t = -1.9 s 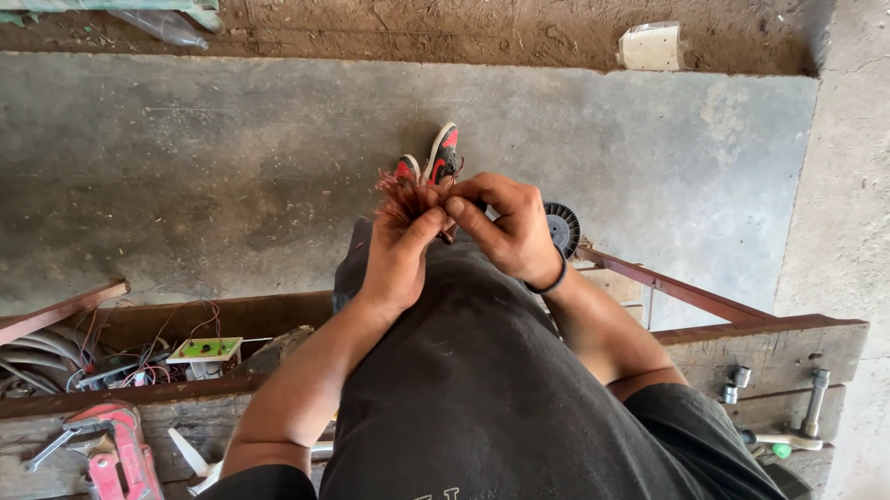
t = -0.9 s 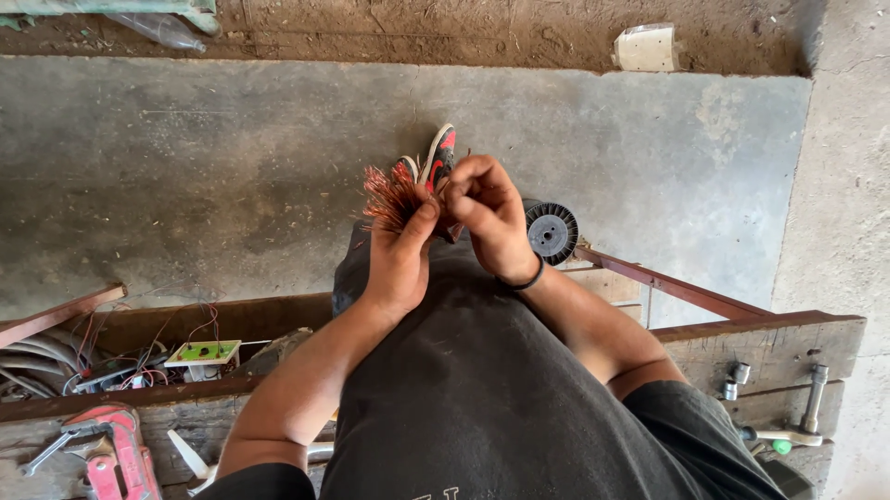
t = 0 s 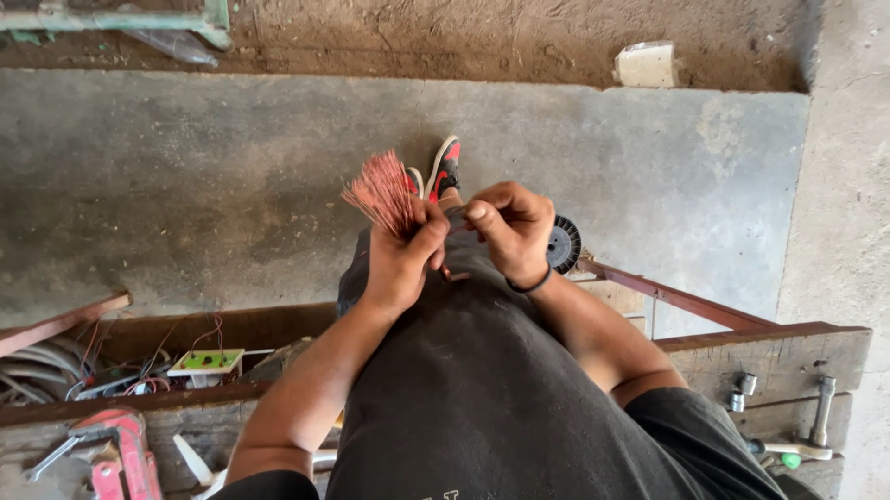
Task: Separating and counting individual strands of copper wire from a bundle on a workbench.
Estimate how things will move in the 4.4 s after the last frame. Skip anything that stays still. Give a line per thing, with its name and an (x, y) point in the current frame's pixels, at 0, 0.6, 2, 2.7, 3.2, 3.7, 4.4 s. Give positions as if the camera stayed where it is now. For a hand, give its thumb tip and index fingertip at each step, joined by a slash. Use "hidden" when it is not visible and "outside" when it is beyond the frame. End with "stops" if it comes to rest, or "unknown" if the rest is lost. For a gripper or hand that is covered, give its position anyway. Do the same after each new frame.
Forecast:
bundle of copper wire strands: (398, 214) (411, 201) (423, 242) (387, 233) (388, 208) (371, 195) (404, 195)
left hand: (445, 220)/(421, 223) (444, 203)/(431, 205) (445, 239)/(429, 239) (428, 236)/(403, 241) (442, 222)/(416, 222) (418, 198)/(401, 199) (441, 206)/(435, 205)
right hand: (470, 205)/(476, 217) (468, 223)/(467, 219) (489, 231)/(503, 262) (466, 250)/(467, 229) (483, 241)/(479, 263) (470, 226)/(465, 241) (455, 202)/(451, 192)

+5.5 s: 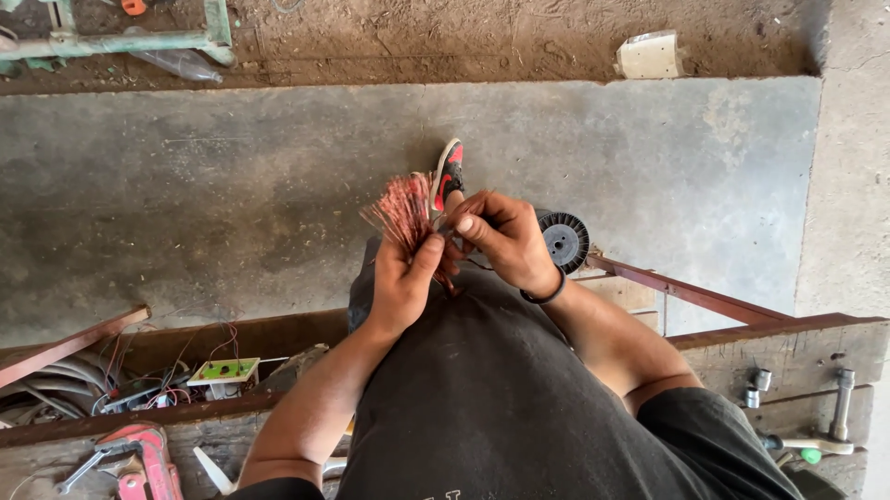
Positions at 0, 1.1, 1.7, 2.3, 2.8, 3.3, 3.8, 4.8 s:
bundle of copper wire strands: (414, 229) (401, 224) (399, 227) (394, 225) (399, 228) (410, 234) stops
left hand: (434, 237)/(441, 239) (417, 231)/(425, 229) (424, 237)/(431, 236) (417, 236)/(425, 233) (425, 237)/(429, 236) (440, 242)/(436, 240) stops
right hand: (442, 221)/(443, 235) (456, 219)/(451, 208) (446, 220)/(438, 205) (441, 222)/(439, 220) (425, 225)/(442, 230) (429, 219)/(433, 203) (434, 219)/(440, 212) (450, 206)/(448, 210)

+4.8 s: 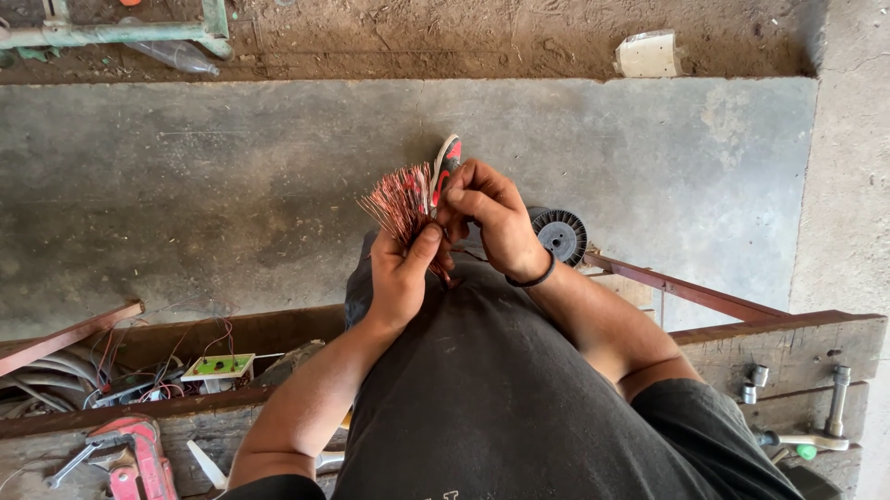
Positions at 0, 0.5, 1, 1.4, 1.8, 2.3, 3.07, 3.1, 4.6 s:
bundle of copper wire strands: (409, 221) (404, 211) (415, 215) (427, 211) (451, 293) (440, 277) (443, 258) stops
left hand: (436, 225)/(441, 223) (420, 218)/(435, 220) (447, 232)/(451, 234) (458, 228)/(460, 228) (450, 253)/(470, 265) (439, 260)/(455, 257) (444, 212)/(451, 227) (447, 212)/(453, 225) (433, 232)/(453, 236)
right hand: (451, 192)/(449, 196) (465, 206)/(466, 202) (479, 221)/(494, 209) (494, 217)/(479, 223) (489, 263)/(498, 300) (483, 273)/(483, 258) (481, 231)/(496, 270) (479, 227)/(500, 271) (491, 252)/(488, 239)

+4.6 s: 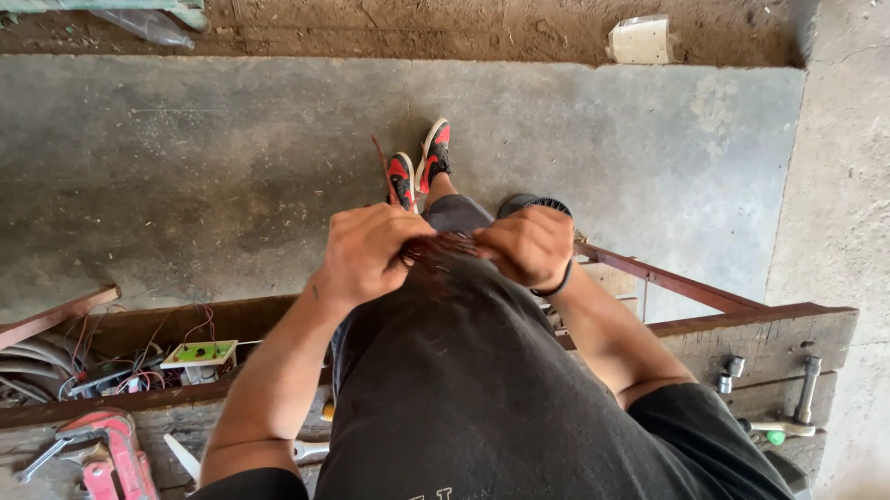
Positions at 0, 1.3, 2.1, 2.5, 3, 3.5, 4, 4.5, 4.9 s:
bundle of copper wire strands: (428, 251) (415, 198) (416, 220) (421, 223) (409, 218) (396, 215) (387, 216) stops
left hand: (417, 231)/(438, 235) (434, 215)/(436, 204) (447, 232)/(441, 225) (450, 234)/(444, 231) (439, 227)/(445, 231) (421, 219)/(427, 216) (414, 216)/(414, 213) stops
right hand: (477, 252)/(473, 238) (473, 220)/(476, 188) (436, 221)/(443, 217) (455, 203)/(459, 207) (444, 226)/(440, 208) (439, 212)/(440, 204) (474, 234)/(467, 229) (427, 230)/(422, 189) (438, 194)/(427, 200)

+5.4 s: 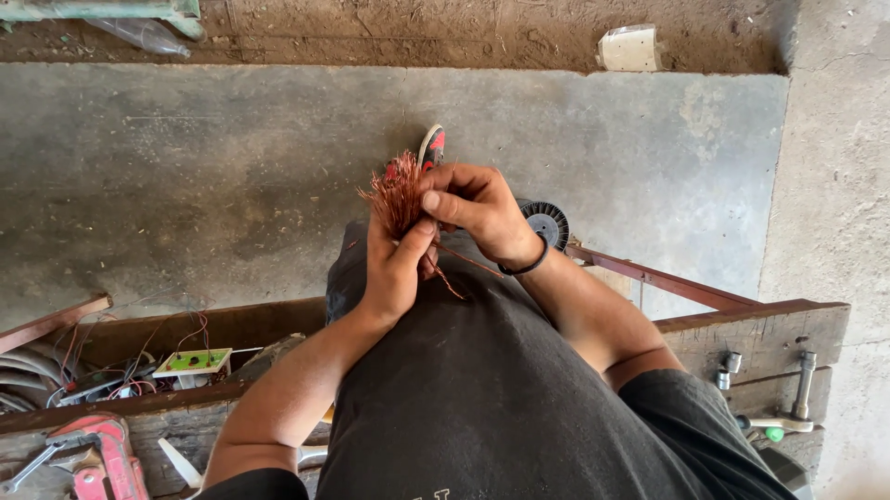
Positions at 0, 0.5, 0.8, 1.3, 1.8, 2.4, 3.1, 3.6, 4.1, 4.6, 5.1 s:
bundle of copper wire strands: (400, 208) (399, 206) (392, 204) (391, 203) (393, 204) (369, 203) (354, 212) (414, 195) (406, 196) stops
left hand: (429, 220)/(419, 209) (428, 221)/(426, 216) (412, 216)/(419, 213) (415, 215)/(418, 217) (419, 216)/(417, 215) (393, 209)/(401, 210) (369, 219)/(376, 216) (424, 206)/(432, 190) (431, 206)/(430, 190) (437, 204)/(435, 198) (431, 197)/(432, 195)
right hand: (417, 206)/(408, 194) (423, 203)/(422, 202) (420, 205)/(417, 205) (429, 199)/(425, 169) (422, 201)/(423, 188) (422, 200)/(420, 186) (390, 201)/(386, 184) (446, 185)/(443, 192) (444, 185)/(438, 185) (453, 193)/(454, 186) (461, 200)/(465, 184)

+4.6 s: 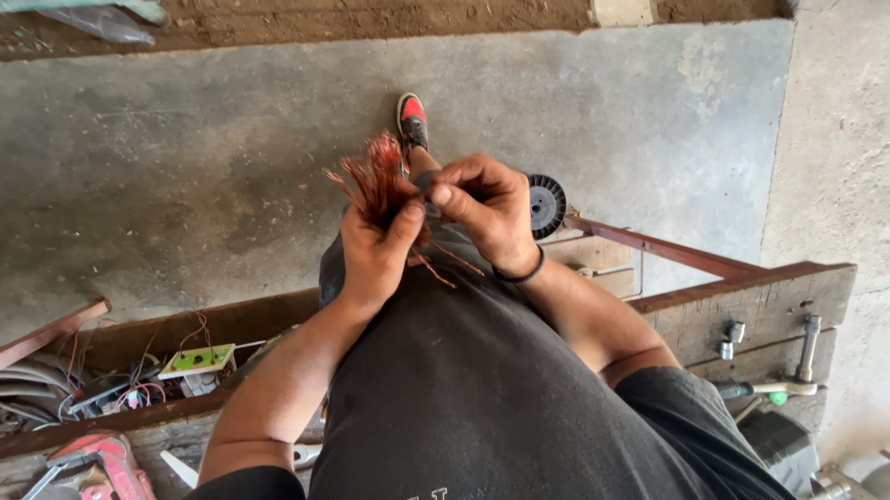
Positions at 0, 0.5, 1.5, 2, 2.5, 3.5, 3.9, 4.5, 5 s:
bundle of copper wire strands: (384, 193) (382, 195) (378, 205) (374, 206) (368, 216) (358, 228) (380, 220) (390, 212) (393, 211)
left hand: (417, 204)/(415, 197) (411, 195)/(413, 192) (413, 207)/(418, 203) (402, 206)/(410, 201) (404, 215)/(405, 213) (385, 236)/(388, 206) (410, 235)/(410, 215) (415, 222)/(409, 201) (426, 220)/(420, 220)
right hand: (433, 191)/(435, 182) (443, 197)/(446, 179) (443, 198)/(450, 176) (420, 209)/(424, 197) (395, 213)/(395, 184) (380, 221)/(385, 211) (415, 203)/(417, 207) (440, 199)/(440, 183) (421, 200)/(419, 190)

